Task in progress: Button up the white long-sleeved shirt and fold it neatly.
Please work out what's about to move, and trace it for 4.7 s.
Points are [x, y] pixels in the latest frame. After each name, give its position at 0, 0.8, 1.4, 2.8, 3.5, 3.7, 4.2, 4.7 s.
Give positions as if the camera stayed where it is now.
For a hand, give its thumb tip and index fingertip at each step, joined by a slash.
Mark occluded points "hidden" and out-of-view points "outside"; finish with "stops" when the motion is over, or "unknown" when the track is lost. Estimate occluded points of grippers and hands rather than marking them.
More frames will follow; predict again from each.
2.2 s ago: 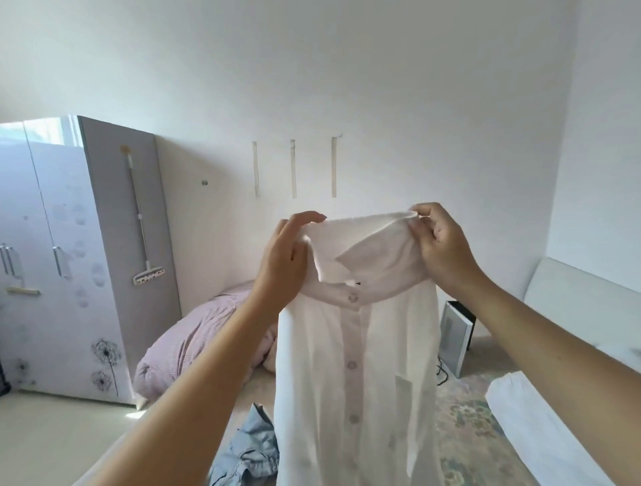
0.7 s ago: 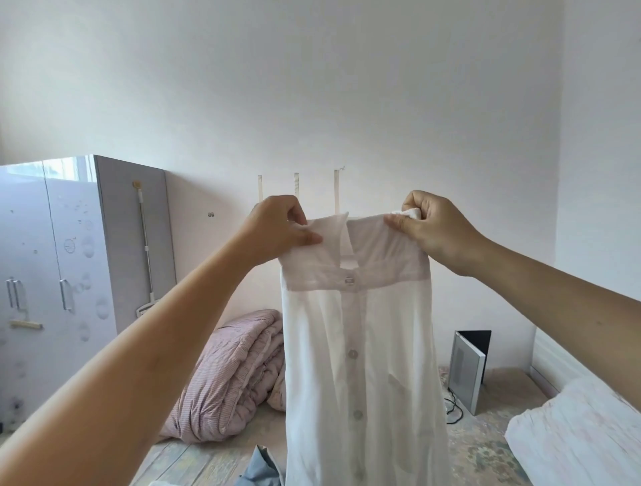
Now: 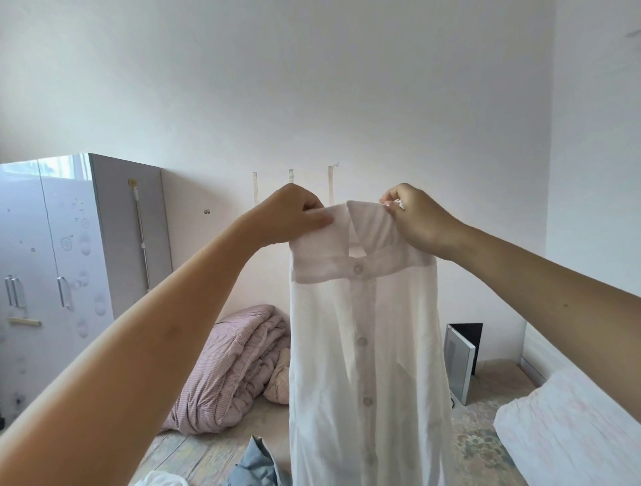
white long-sleeved button-up shirt: [366, 376] [396, 428] [361, 463] outside outside outside outside outside
left hand: [329, 218]/[311, 231] [366, 216]/[343, 217] [314, 284]/[307, 252] [215, 472]/[190, 458] outside outside outside outside
right hand: [379, 202]/[378, 205] [369, 216]/[378, 217] [348, 201]/[340, 210] [375, 234]/[397, 236] [350, 305]/[371, 309] [352, 389]/[364, 390] outside outside

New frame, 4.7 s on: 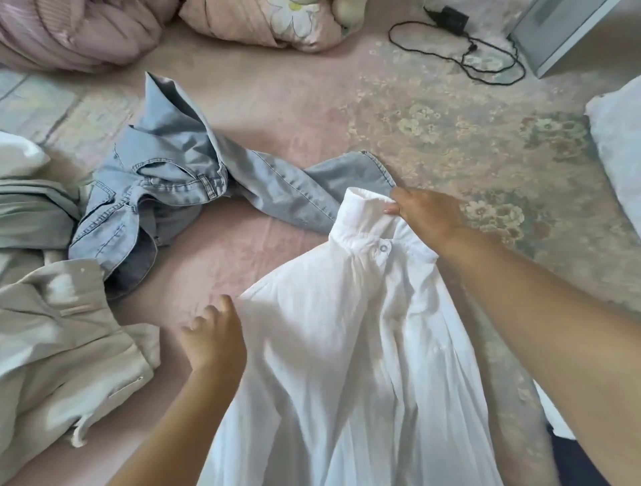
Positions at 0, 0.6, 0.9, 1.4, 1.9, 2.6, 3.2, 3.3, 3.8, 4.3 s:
white long-sleeved button-up shirt: [356, 376] [366, 338] [368, 325] [369, 331] [347, 420] [352, 434] [324, 465] [321, 460] [351, 423] [357, 427]
left hand: [236, 318]/[228, 303] [347, 290]/[338, 264] [342, 291]/[338, 264] [340, 289]/[339, 261] [343, 334]/[338, 303] outside outside outside outside outside
right hand: [388, 204]/[398, 198] [383, 211]/[374, 201] [371, 195]/[381, 189] [354, 244]/[356, 220] [362, 380]/[369, 354] outside/[224, 448] outside/[217, 450] outside/[221, 460] outside outside

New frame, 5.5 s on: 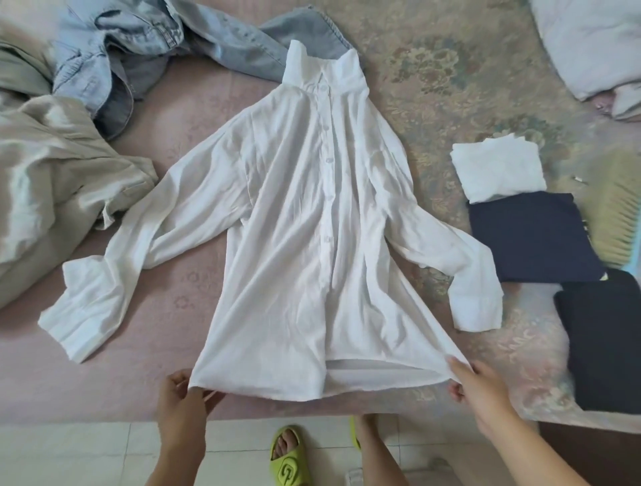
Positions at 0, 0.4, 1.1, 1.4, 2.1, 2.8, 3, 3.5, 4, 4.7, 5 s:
white long-sleeved button-up shirt: [320, 225] [321, 234] [321, 234] [318, 234] [320, 240] [326, 239] [327, 238] [328, 240] [322, 251] stops
left hand: [208, 379]/[203, 375] [211, 403]/[208, 379] [175, 398]/[204, 383] [283, 400]/[293, 359] [287, 373]/[287, 362] [331, 419]/[345, 402] [303, 417]/[279, 365] [217, 385]/[224, 365] [158, 424]/[164, 406] [264, 428]/[292, 387] [324, 386]/[306, 374]
right hand: [449, 359]/[450, 371] [449, 372]/[461, 362] [487, 393]/[456, 362] [372, 394]/[361, 346] [335, 422]/[324, 419] [485, 368]/[482, 355] [479, 362]/[483, 338] [484, 374]/[469, 355] [458, 378]/[460, 364] [377, 422]/[355, 382] [351, 383]/[348, 338]

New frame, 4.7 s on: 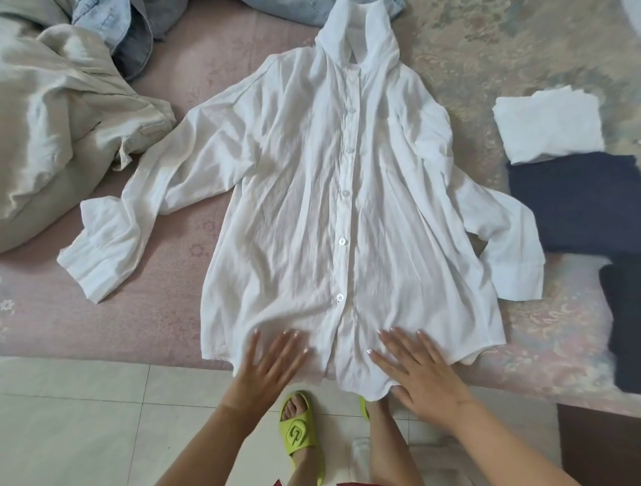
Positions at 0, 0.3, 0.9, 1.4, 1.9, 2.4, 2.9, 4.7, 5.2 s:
white long-sleeved button-up shirt: [345, 205] [345, 204] [346, 204] [346, 205] [366, 193] [359, 197] [435, 131] hidden hidden
left hand: [276, 382]/[306, 343] [339, 345]/[321, 332] [345, 327]/[343, 305] [369, 298]/[363, 259] [493, 244]/[478, 213] [514, 188]/[492, 172] outside unknown
right hand: [393, 385]/[372, 344] [367, 344]/[366, 300] [371, 331]/[367, 303] [437, 262]/[446, 232] [545, 156]/[545, 167] [515, 168]/[505, 178] outside unknown

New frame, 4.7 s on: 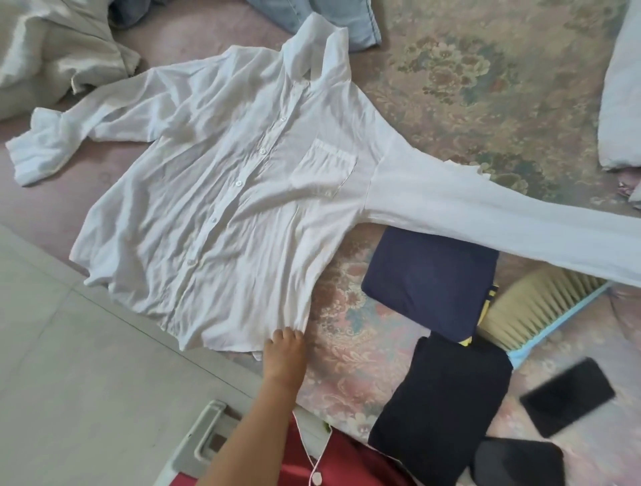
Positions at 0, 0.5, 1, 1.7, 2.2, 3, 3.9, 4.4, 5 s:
white long-sleeved button-up shirt: hidden hidden hidden [252, 183] [254, 175] [259, 188] [247, 191] [246, 188] [190, 127]

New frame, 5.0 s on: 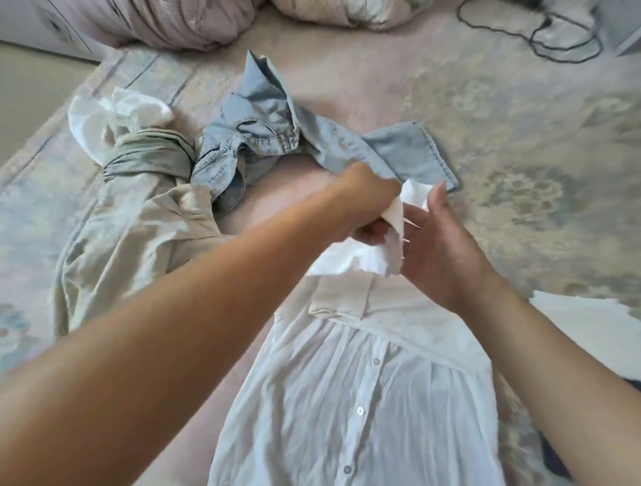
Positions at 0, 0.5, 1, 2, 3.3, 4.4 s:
white long-sleeved button-up shirt: [376, 356] [409, 356] [393, 359] [395, 351] [375, 366] [386, 341]
left hand: [381, 180]/[376, 205] [461, 206]/[514, 248] [403, 306]/[381, 289] [415, 308]/[411, 287] [248, 459]/[258, 429] [399, 277]/[399, 252]
right hand: [421, 189]/[372, 208] [487, 256]/[470, 255] [576, 318]/[562, 313] [492, 297]/[486, 296] [338, 344]/[319, 315] [425, 227]/[442, 204]

